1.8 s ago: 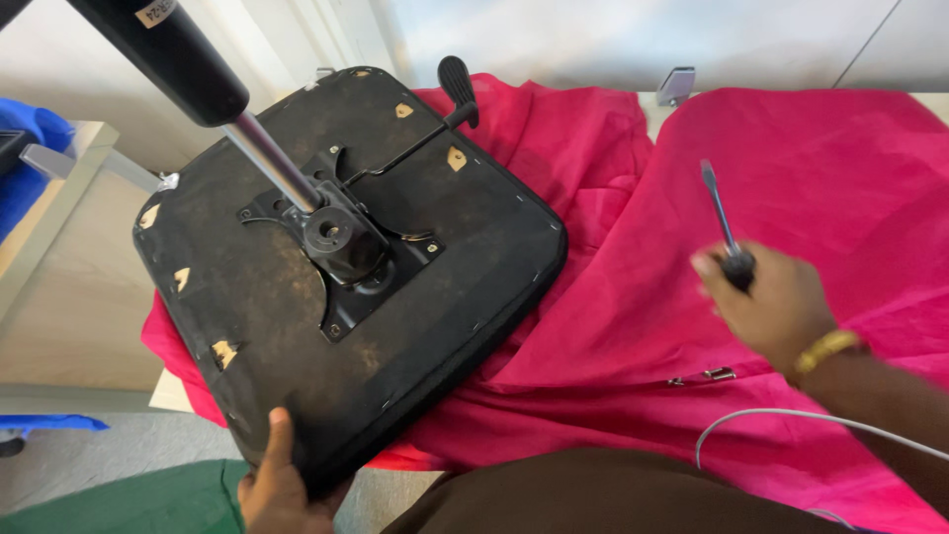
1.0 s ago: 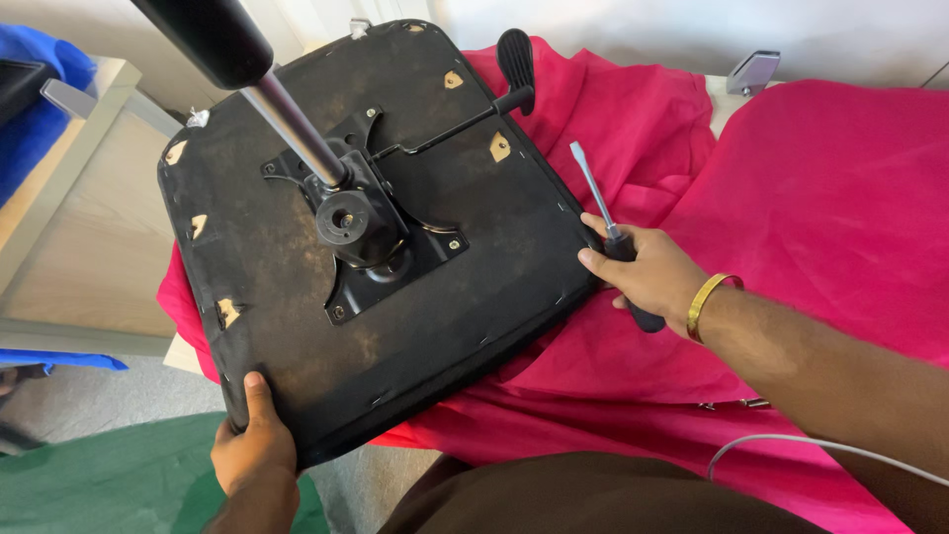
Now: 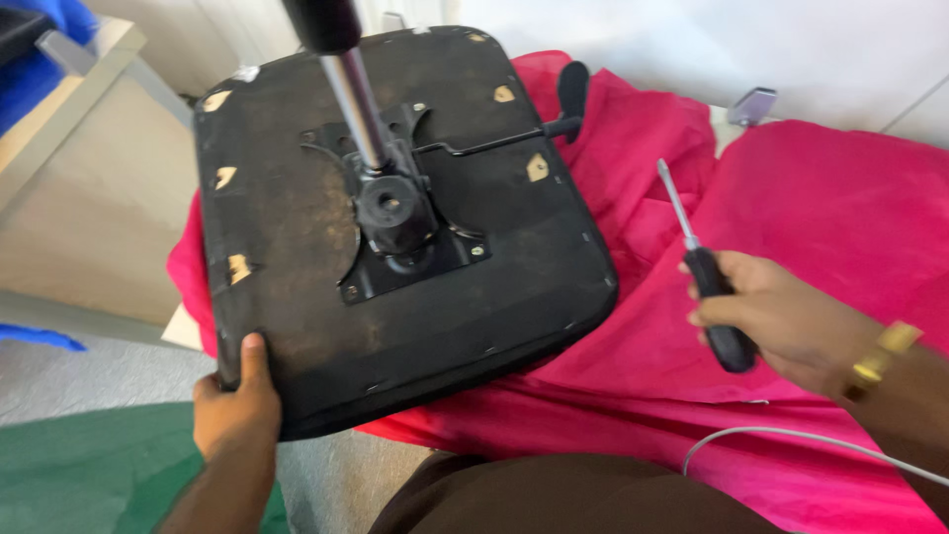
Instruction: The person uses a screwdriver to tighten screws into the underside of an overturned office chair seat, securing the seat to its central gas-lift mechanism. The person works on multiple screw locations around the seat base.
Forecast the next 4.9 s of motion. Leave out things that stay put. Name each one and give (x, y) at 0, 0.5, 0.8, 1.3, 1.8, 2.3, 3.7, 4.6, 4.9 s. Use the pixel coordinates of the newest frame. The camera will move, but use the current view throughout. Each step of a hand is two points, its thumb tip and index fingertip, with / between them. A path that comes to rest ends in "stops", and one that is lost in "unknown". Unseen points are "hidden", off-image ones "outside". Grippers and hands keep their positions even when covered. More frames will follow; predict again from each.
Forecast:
black-handled screwdriver: (701, 264) (609, 255) (615, 236) (589, 220) (577, 218) (537, 223) (514, 192) stops
left hand: (257, 339)/(212, 379) (430, 302)/(416, 293) (441, 304)/(427, 290) (438, 304)/(423, 283) (438, 301)/(424, 281) (437, 300)/(441, 275) (429, 294)/(425, 286) (456, 275)/(465, 214) (454, 275)/(468, 220)
right hand: (680, 309)/(679, 295) (630, 276)/(623, 239) (631, 259)/(635, 236) (602, 239)/(603, 216) (581, 235)/(584, 212) (553, 242)/(544, 217) (508, 172)/(533, 157) (512, 155)/(538, 161) (513, 170)/(542, 172)

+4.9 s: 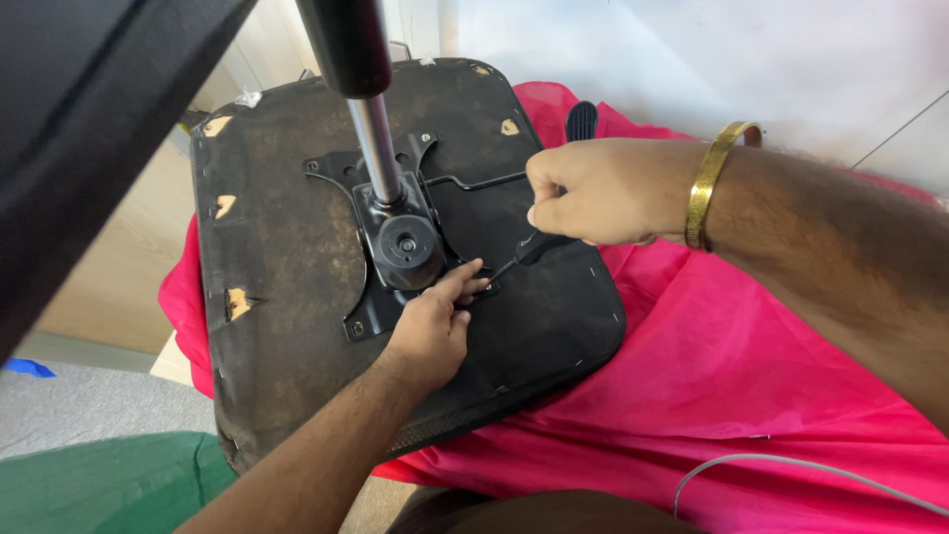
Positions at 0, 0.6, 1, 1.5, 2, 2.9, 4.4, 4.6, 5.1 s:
black-handled screwdriver: (531, 248) (525, 245) (524, 244) (529, 249) (528, 243) (517, 244) (522, 231) (520, 234) (514, 232)
left hand: (463, 316)/(479, 261) (460, 315)/(469, 252) (512, 266)/(518, 239) (517, 270)/(512, 260) (467, 320)/(465, 285) (486, 278)/(489, 252) (515, 238)/(517, 200) (512, 239)/(515, 190) (523, 258)/(516, 213)
right hand: (535, 221)/(563, 223) (534, 246)/(545, 228) (534, 252)/(532, 210) (517, 221)/(572, 209) (545, 237)/(538, 209) (542, 233)/(540, 189) (557, 191)/(536, 162) (543, 204)/(538, 172) (550, 210)/(511, 177)

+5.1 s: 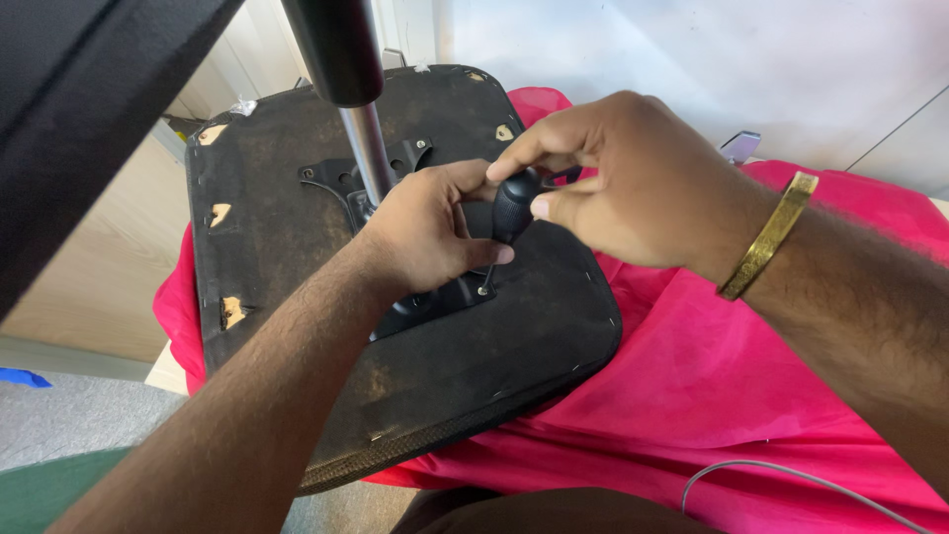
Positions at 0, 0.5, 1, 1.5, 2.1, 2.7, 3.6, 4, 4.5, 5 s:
black-handled screwdriver: (504, 233) (507, 230) (509, 225) (505, 228) (504, 225) (510, 222) (523, 236) (521, 226) (520, 228) (509, 236)
small silver screw: (482, 291) (484, 285) (484, 283) (481, 287) (481, 287) (485, 287) (516, 289) (505, 275) (502, 285) (493, 292)
left hand: (514, 259)/(508, 213) (509, 259)/(514, 209) (515, 260)/(502, 208) (511, 261)/(496, 214) (512, 255)/(499, 211) (509, 253)/(498, 211) (479, 245)/(499, 200) (500, 250)/(510, 190) (516, 252)/(507, 210) (518, 268)/(506, 218)
right hand: (540, 211)/(500, 178) (533, 208)/(511, 161) (532, 201)/(519, 166) (521, 205)/(521, 177) (514, 204)/(509, 171) (541, 199)/(529, 168) (553, 195)/(545, 170) (536, 208)/(531, 169) (531, 193)/(564, 183) (516, 214)/(517, 191)

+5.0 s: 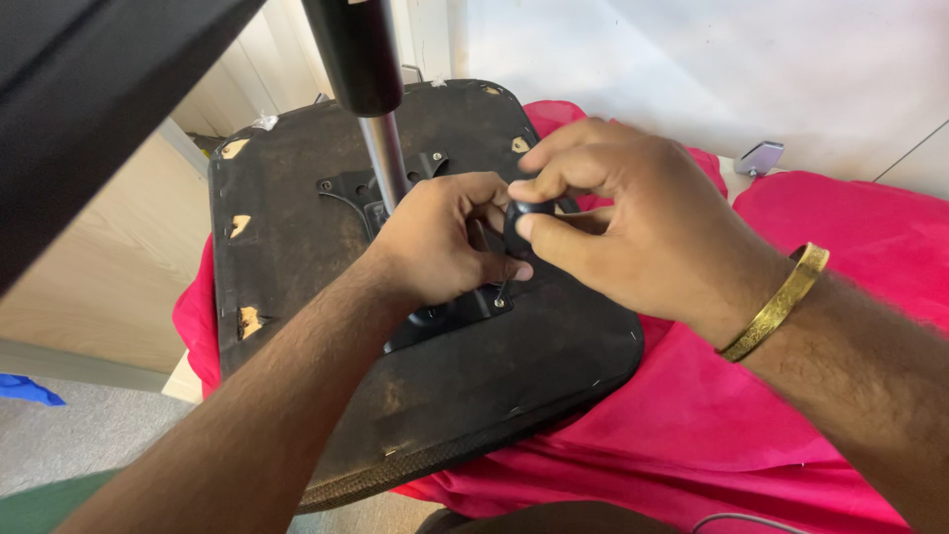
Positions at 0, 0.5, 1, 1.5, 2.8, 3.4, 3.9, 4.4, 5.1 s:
black-handled screwdriver: (517, 246) (518, 245) (510, 247) (514, 249) (631, 353) (624, 301) (613, 268) (613, 269) (595, 270)
left hand: (526, 279)/(515, 229) (521, 276)/(513, 230) (513, 276)/(506, 230) (514, 275)/(513, 229) (511, 335)/(519, 305) (500, 333)/(504, 301) (501, 327)/(505, 292) (505, 323)/(494, 280) (508, 324)/(493, 289)
right hand: (525, 224)/(526, 201) (541, 220)/(535, 181) (529, 226)/(521, 192) (521, 233)/(524, 201) (681, 395)/(668, 369) (675, 315)/(669, 285) (658, 266)/(655, 224) (648, 272)/(648, 230) (627, 265)/(639, 227)

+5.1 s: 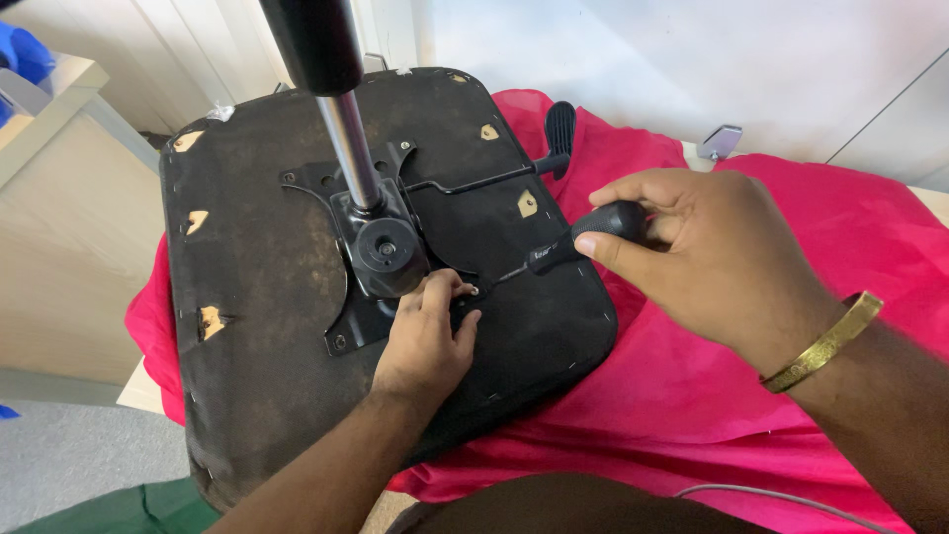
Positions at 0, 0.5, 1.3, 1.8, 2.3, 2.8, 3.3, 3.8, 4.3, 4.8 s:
left hand: (476, 318)/(459, 283) (471, 305)/(475, 297) (473, 314)/(488, 288) (475, 314)/(488, 301) (468, 309)/(479, 293) (465, 313)/(463, 302) (459, 316)/(473, 295) (483, 310)/(467, 290) stops
right hand: (586, 248)/(597, 210) (579, 260)/(592, 225) (582, 261)/(598, 236) (575, 258)/(593, 227) (570, 264)/(587, 228) (573, 269)/(589, 235) (572, 271)/(590, 239) (568, 268)/(589, 238) (569, 269)/(591, 243) (572, 267)/(591, 234)

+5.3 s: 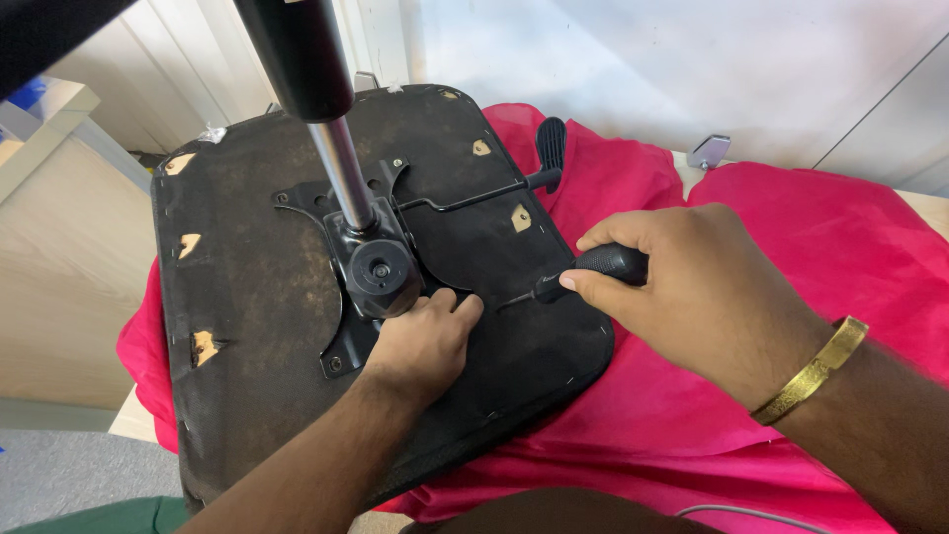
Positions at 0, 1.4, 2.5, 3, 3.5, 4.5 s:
left hand: (456, 326)/(464, 311) (458, 324)/(464, 306) (470, 318)/(461, 307) (483, 320)/(460, 308) (481, 312)/(455, 308) (464, 315)/(458, 305)

